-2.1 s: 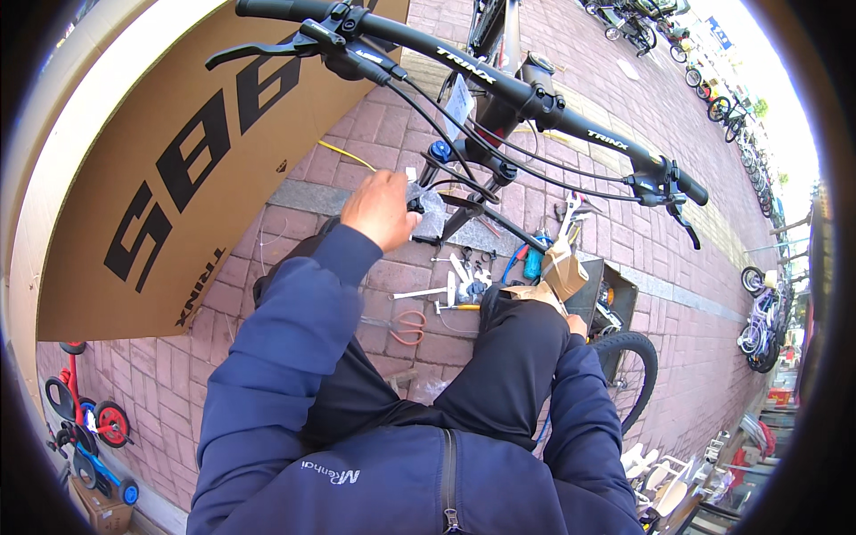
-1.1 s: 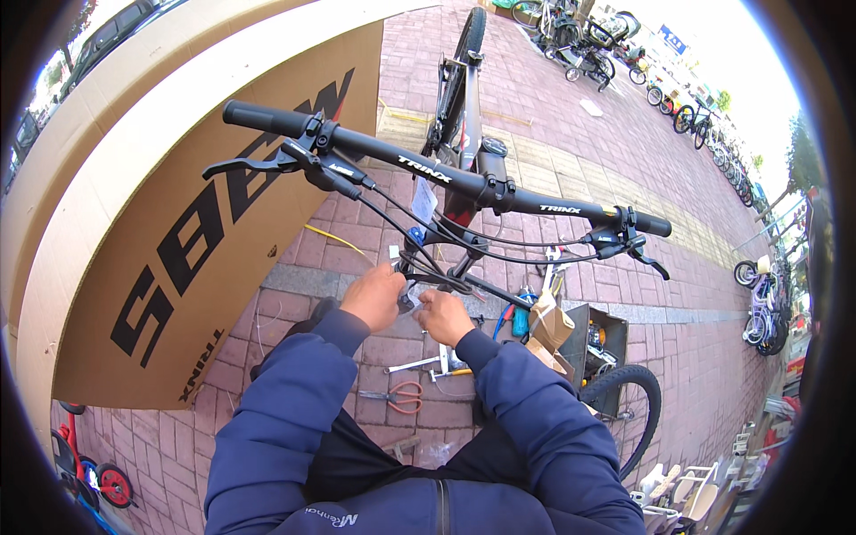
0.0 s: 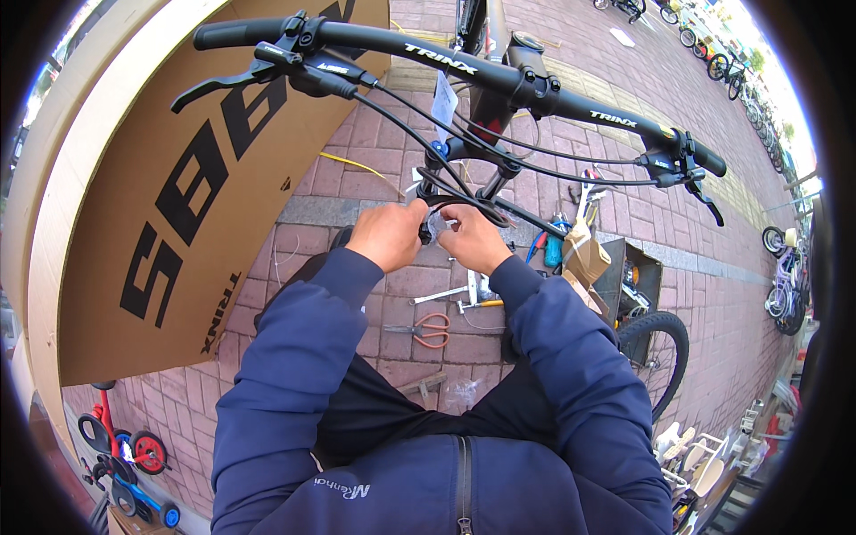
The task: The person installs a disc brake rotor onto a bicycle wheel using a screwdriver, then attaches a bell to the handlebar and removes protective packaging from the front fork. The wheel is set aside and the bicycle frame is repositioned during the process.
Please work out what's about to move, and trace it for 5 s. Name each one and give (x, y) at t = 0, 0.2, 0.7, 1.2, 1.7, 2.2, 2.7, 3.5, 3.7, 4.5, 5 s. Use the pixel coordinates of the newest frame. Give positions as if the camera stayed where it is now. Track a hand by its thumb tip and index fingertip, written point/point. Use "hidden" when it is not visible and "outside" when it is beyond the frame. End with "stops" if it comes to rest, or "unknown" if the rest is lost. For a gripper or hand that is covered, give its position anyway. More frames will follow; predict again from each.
black brake caliper on its hose: (424, 230) (422, 229) (431, 229) (437, 239) (418, 218) (418, 218) (418, 218) (460, 258) (472, 225) (437, 202) (422, 216)
small clear plastic bag: (436, 225) (433, 225) (444, 244) (397, 293) (412, 296) hidden hidden hidden hidden hidden hidden
left hand: (407, 231)/(412, 220) (409, 231)/(412, 223) (415, 235)/(419, 228) (420, 242)/(419, 229) (426, 269)/(415, 254) unknown
right hand: (439, 233)/(440, 226) (440, 225)/(444, 224) (460, 219)/(464, 223) (423, 293)/(431, 286) (428, 270)/(431, 267) (446, 273)/(450, 269) (451, 232)/(464, 211) (489, 250)/(435, 276) (507, 206)/(447, 241) (459, 200)/(430, 244) (441, 250)/(458, 231)

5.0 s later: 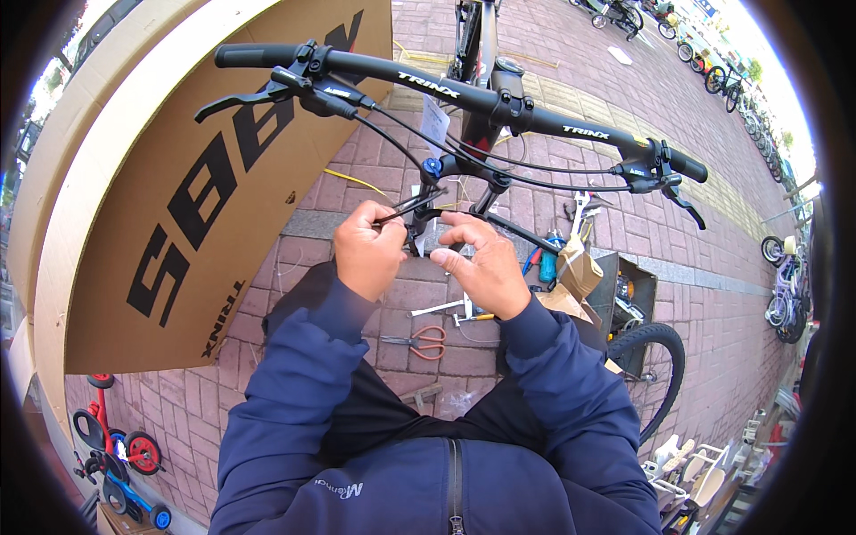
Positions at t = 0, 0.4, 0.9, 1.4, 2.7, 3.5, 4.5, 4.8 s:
black brake caliper on its hose: (416, 227) (419, 292) (426, 296) (429, 249) (457, 314) (437, 267) (446, 264) (439, 261)
left hand: (401, 220)/(399, 221) (409, 222)/(413, 224) (403, 220)/(408, 224) (399, 226)/(413, 234) (412, 233)/(410, 245) (390, 213)/(401, 208) (446, 279)/(459, 281) (453, 255)/(462, 242)
right hand: (433, 258)/(449, 242) (447, 242)/(463, 217) (417, 281)/(422, 278) (477, 224)/(456, 227) (504, 157)/(509, 111) (498, 153)/(499, 108) (488, 153)/(495, 107) (488, 155)/(496, 111)

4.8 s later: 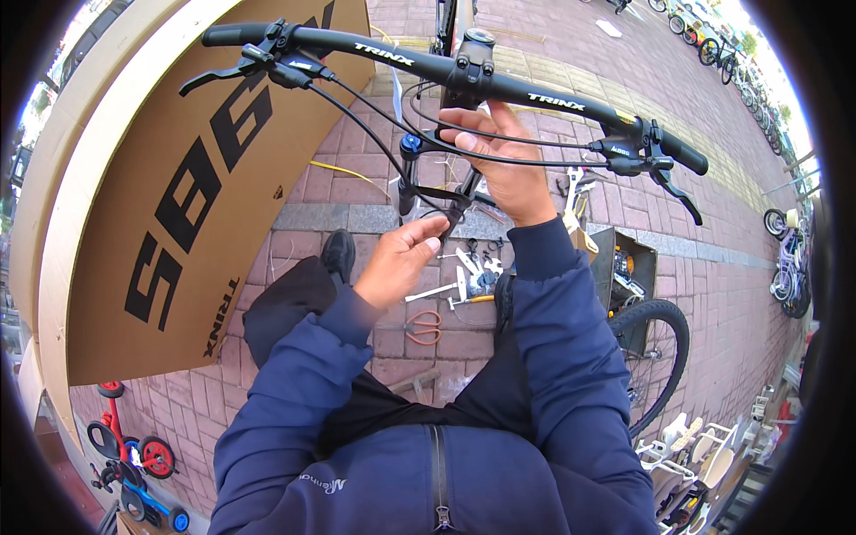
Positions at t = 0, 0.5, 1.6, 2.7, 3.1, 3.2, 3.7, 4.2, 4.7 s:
black TRINX bicycle: (460, 103) (460, 103) (455, 99) (458, 98) (458, 103) (459, 100) (460, 106) (470, 112) (314, 79)
black brake caliper on its hose: (421, 248) (411, 245) (390, 244) (390, 244) (390, 244) (390, 244) (383, 252) (376, 258) (369, 265)
large M985 cardboard bike box: (183, 201) (183, 201) (189, 197) (151, 226) (152, 228) (149, 228) (145, 215) stops
left hand: (435, 241)/(445, 226) (398, 163)/(394, 143) (73, 243)/(55, 227) (61, 275)/(40, 293) (49, 279)/(31, 293) (36, 271)/(19, 279) (430, 171)/(437, 170) (429, 132)/(448, 129) (279, 109)/(309, 97)
right hand: (458, 135)/(466, 88) (459, 141)/(467, 92) (480, 145)/(488, 93) (484, 140)/(492, 92) (479, 139)/(485, 94) (477, 138)/(483, 93) (467, 146)/(475, 98) (469, 143)/(465, 120) (510, 134)/(500, 127)

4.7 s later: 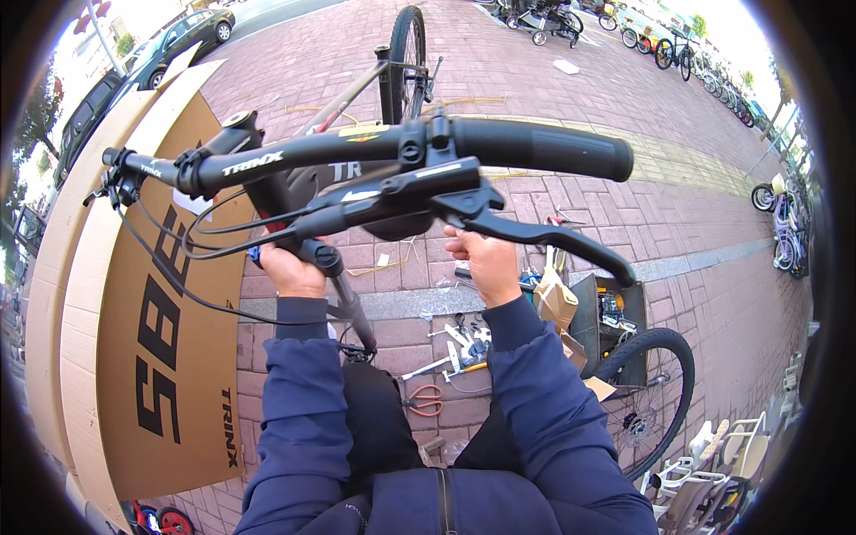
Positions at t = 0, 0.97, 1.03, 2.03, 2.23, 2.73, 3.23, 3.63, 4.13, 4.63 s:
black TRINX bicycle: (288, 194) (214, 449) (212, 451) (229, 418) (231, 426) (226, 402) (218, 382) (202, 351) (216, 286) (228, 206)
black brake caliper on its hose: (356, 356) (263, 491) (266, 493) (258, 520) (256, 525) (261, 508) (266, 491) (263, 452) (293, 420) hidden
white protective fork wrap: hidden hidden hidden outside outside outside (249, 517) (253, 494) (249, 429) (271, 368)
left hand: (262, 225)/(285, 214) (160, 500)/(167, 478) (161, 508)/(168, 487) (174, 533)/(188, 525) (174, 528)/(189, 521) (169, 521)/(186, 516) (158, 509)/(174, 504) (145, 480)/(163, 479) (154, 385)/(179, 382) (187, 262)/(208, 246)
right hand: (461, 223)/(454, 217) outside outside (377, 240)/(384, 221) (368, 209)/(359, 189) (389, 225)/(385, 218) (417, 278)/(422, 266) (382, 433)/(350, 409) (341, 410)/(334, 398) (333, 365)/(329, 355)

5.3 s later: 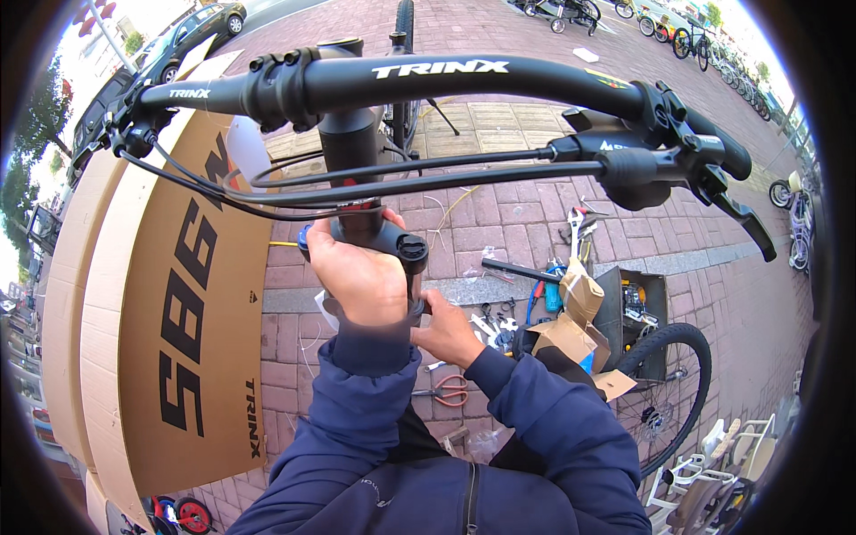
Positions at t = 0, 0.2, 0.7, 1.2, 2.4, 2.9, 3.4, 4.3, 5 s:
black TRINX bicycle: (354, 160) (409, 157) (472, 100) (491, 133) (493, 124) (495, 121) (486, 118) (469, 120) (471, 113)
black brake caliper on its hose: hidden hidden (449, 278) hidden hidden hidden (475, 281) hidden hidden
white protective fork wrap: (358, 316) (375, 303) (416, 270) (444, 261) (452, 258) (453, 258) (449, 263) (435, 256) (463, 328)
left hand: (320, 217)/(351, 197) (371, 211)/(402, 196) (423, 311)/(409, 274) (441, 272)/(455, 270) (437, 291)/(444, 284) (430, 287)/(429, 288) (418, 268)/(416, 268) (416, 283)/(419, 287) (434, 282)/(417, 260)
right hand: (400, 327)/(419, 302) (413, 320)/(431, 306) (473, 274)/(480, 264) (515, 250)/(518, 244) (522, 242)/(525, 235) (521, 241)/(526, 238) (518, 246)/(520, 241) (500, 252)/(505, 247) (492, 257)/(500, 256)

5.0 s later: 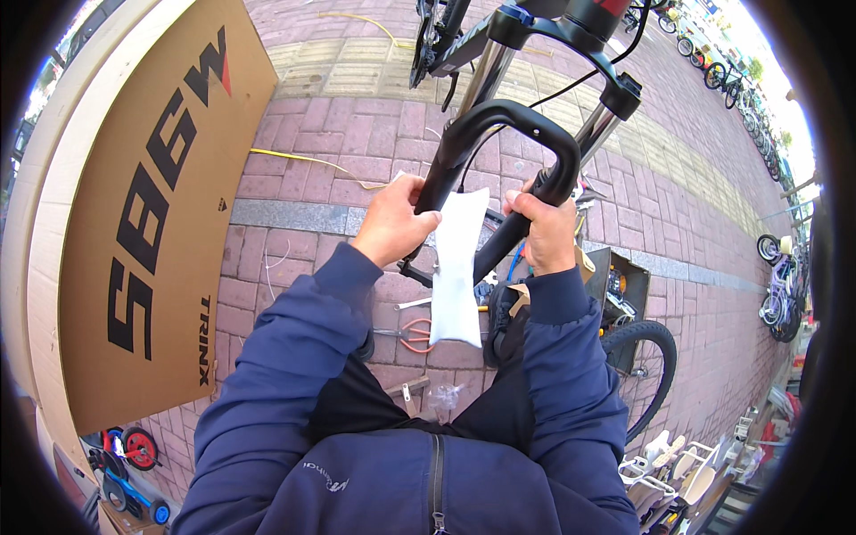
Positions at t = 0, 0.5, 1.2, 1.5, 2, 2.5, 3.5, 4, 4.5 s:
black TRINX bicycle: (522, 43) (517, 36) (501, 64) (500, 65) (507, 72) (504, 74) (500, 43) (471, 1) (483, 14)
black brake caliper on its hose: hidden (457, 157) (450, 209) (454, 199) (447, 168) (450, 203) (448, 162) (454, 151) (475, 161)
white protective fork wrap: (457, 267) (406, 248) stops
left hand: (435, 211)/(420, 183) (446, 202)/(435, 196) (431, 191)/(420, 189) (432, 195)/(422, 191) (437, 198)/(428, 191) (434, 198)/(423, 194) (432, 174)/(424, 173) (414, 137)/(404, 144) (434, 174)/(420, 178)
right hand: (509, 196)/(518, 197) (491, 216)/(502, 229) (454, 275)/(451, 261) (415, 305)/(418, 317) (424, 294)/(420, 293) (443, 287)/(442, 299) (440, 233)/(448, 224) (431, 243)/(443, 234) (441, 271)/(451, 261)

